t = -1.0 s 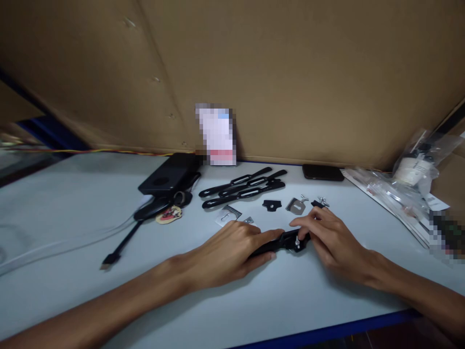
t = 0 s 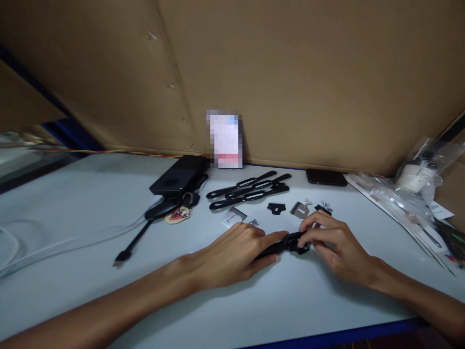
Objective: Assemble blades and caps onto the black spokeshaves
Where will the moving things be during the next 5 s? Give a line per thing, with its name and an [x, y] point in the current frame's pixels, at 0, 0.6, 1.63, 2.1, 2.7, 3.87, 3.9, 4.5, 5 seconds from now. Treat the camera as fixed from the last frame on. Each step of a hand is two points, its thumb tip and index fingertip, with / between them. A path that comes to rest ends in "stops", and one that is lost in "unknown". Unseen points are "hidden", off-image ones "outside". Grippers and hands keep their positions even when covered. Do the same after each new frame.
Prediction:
black spokeshave body: [292, 240] [290, 232] [290, 231] [287, 224] [287, 223] [325, 199] [332, 195] [337, 198] [338, 197]
black spokeshave cap: [299, 247] [293, 242] [293, 242] [292, 248] [289, 250] [272, 264] [272, 264] [268, 256] [271, 266]
black spokeshave cap: [323, 210] [323, 210] [323, 210] [323, 210] [323, 210] [323, 210] [323, 210] [323, 210] [308, 206]
silver thumb screw: [302, 245] [297, 239] [297, 240] hidden hidden [315, 255] stops
left hand: [277, 253]/[288, 235] [274, 245]/[285, 227] [271, 242]/[286, 227] [270, 237]/[281, 221] [270, 235]/[280, 219] [271, 235]/[280, 203] [271, 237]/[282, 205] [268, 241]/[283, 211] [279, 258]/[286, 208]
right hand: [313, 238]/[299, 249] [308, 238]/[294, 242] [302, 240]/[293, 234] [298, 242]/[291, 247] [305, 239]/[296, 244] [332, 209]/[325, 203] [337, 205]/[330, 200] [338, 197]/[333, 196] [309, 213]/[303, 208]

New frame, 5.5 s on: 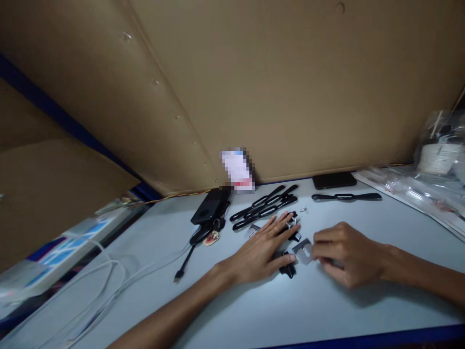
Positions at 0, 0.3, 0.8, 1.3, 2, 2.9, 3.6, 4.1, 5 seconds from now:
black spokeshave body: [267, 209] [267, 209] [267, 209] [267, 209] [277, 206] [310, 213] [331, 204] [328, 213] [320, 232]
black spokeshave cap: [288, 269] [283, 267] [279, 245] [277, 254] hidden hidden hidden [259, 236] [259, 236]
black spokeshave cap: [294, 236] [295, 226] [304, 241] [309, 248] [312, 237] [321, 231] stops
slotted steel blade: [303, 251] [303, 251] [303, 251] [303, 251] [280, 298] [292, 243] [288, 244] [294, 231] [294, 231]
slotted steel blade: hidden hidden hidden [288, 227] hidden hidden [297, 218] stops
left hand: [296, 259]/[301, 226] [283, 253]/[293, 250] [275, 232]/[268, 228] [285, 239]/[280, 209] [298, 293]/[310, 240] [276, 231]/[284, 215] [289, 254]/[297, 219] [256, 218]/[261, 202] [268, 226]/[275, 211]
right hand: [318, 255]/[315, 265] [322, 235]/[316, 240] [302, 281]/[284, 244] [301, 260]/[292, 227] [302, 254]/[297, 221] [340, 211]/[333, 213] [360, 213]/[351, 218] unknown

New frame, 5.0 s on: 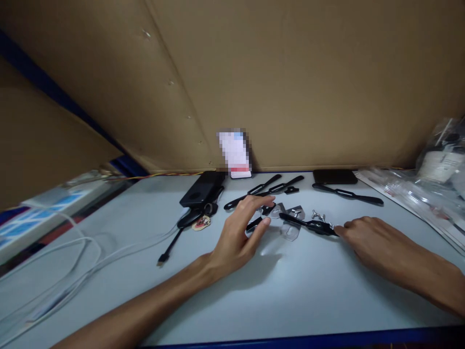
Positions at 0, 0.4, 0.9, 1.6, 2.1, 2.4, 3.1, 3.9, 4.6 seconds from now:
black spokeshave body: [318, 228] [296, 260] [297, 261] [298, 262] [299, 262] [297, 262] [298, 262] [299, 263] [299, 271]
slotted steel blade: [290, 230] [290, 230] [290, 230] [290, 230] [290, 230] [290, 230] [290, 230] [298, 238] [318, 250]
left hand: [267, 216]/[276, 202] [272, 226]/[282, 217] [284, 255]/[295, 231] [292, 269]/[292, 261] [291, 271]/[290, 264] [293, 272]/[285, 264] [295, 271]/[284, 265] [291, 277]/[300, 255] [293, 281]/[286, 264]
right hand: [355, 236]/[345, 247] [335, 266]/[324, 264] [340, 228]/[342, 226] [338, 213]/[331, 215] [336, 211]/[332, 215] [337, 212]/[329, 210] [317, 228]/[312, 223] [308, 247]/[306, 235] [318, 258]/[318, 244]

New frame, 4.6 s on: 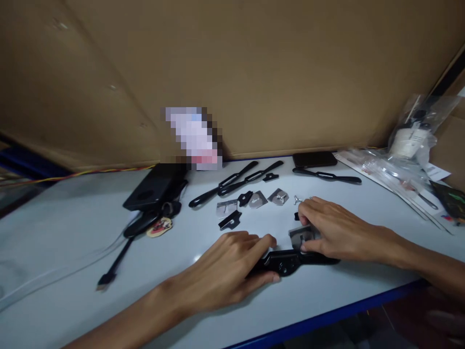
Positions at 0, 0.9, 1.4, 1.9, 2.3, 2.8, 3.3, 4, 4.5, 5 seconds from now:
black spokeshave cap: [298, 216] [298, 216] [298, 216] [298, 216] [298, 216] [305, 218] [273, 266] [279, 263] [279, 261] [291, 264]
slotted steel blade: [302, 238] [287, 258] [286, 263] [285, 262] [285, 263] [287, 262] [282, 263] [279, 264] [277, 270] [269, 272]
left hand: [279, 271]/[270, 254] [285, 270]/[260, 258] [286, 281]/[260, 259] [280, 265]/[258, 265] [278, 263]/[258, 265] [280, 264]/[257, 264] [285, 287]/[261, 260] [287, 279]/[263, 258] [286, 280]/[261, 259] [279, 282]/[260, 264]
right hand: [303, 243]/[303, 229] [286, 242]/[279, 249] [290, 275]/[281, 256] [289, 276]/[276, 255] [319, 190]/[316, 195] [311, 221]/[310, 218] [282, 256]/[282, 262] [288, 258]/[284, 251] [291, 257]/[288, 251] [288, 262]/[285, 250]

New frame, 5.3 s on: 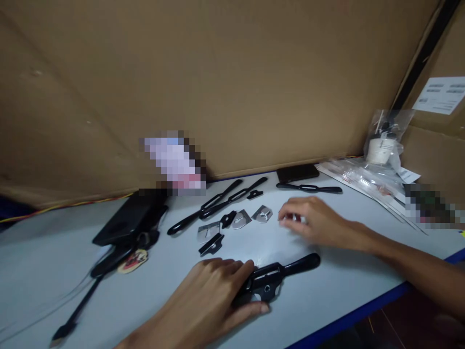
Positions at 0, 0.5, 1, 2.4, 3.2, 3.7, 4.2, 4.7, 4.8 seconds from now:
silver thumb screw: [297, 214] [295, 214] [299, 211] [251, 289] [260, 296] [262, 293] [264, 290] [267, 288] [272, 284]
right hand: [284, 224]/[281, 225] [306, 213]/[296, 218] [303, 212]/[298, 215] [263, 292]/[262, 297] [264, 298]/[258, 298] [259, 279]/[275, 288] [263, 290]/[280, 295] [270, 286]/[277, 287] [269, 295]/[284, 296]

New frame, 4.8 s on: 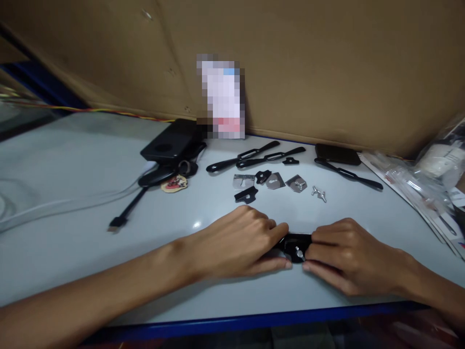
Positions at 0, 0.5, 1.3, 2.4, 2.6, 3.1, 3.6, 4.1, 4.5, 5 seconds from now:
left hand: [291, 260]/[268, 246] [292, 261]/[268, 247] [289, 262]/[268, 245] [286, 257]/[266, 249] [284, 253]/[265, 249] [287, 258]/[266, 248] [286, 258]/[266, 248] [291, 263]/[267, 246] [293, 255]/[268, 244] [287, 257]/[265, 244]
right hand: [304, 262]/[311, 267] [313, 260]/[303, 264] [315, 252]/[307, 258] [313, 256]/[323, 253] [312, 256]/[323, 253] [315, 252]/[310, 250] [308, 260]/[289, 253] [298, 258]/[308, 265] [298, 255]/[310, 262] [314, 252]/[323, 246]

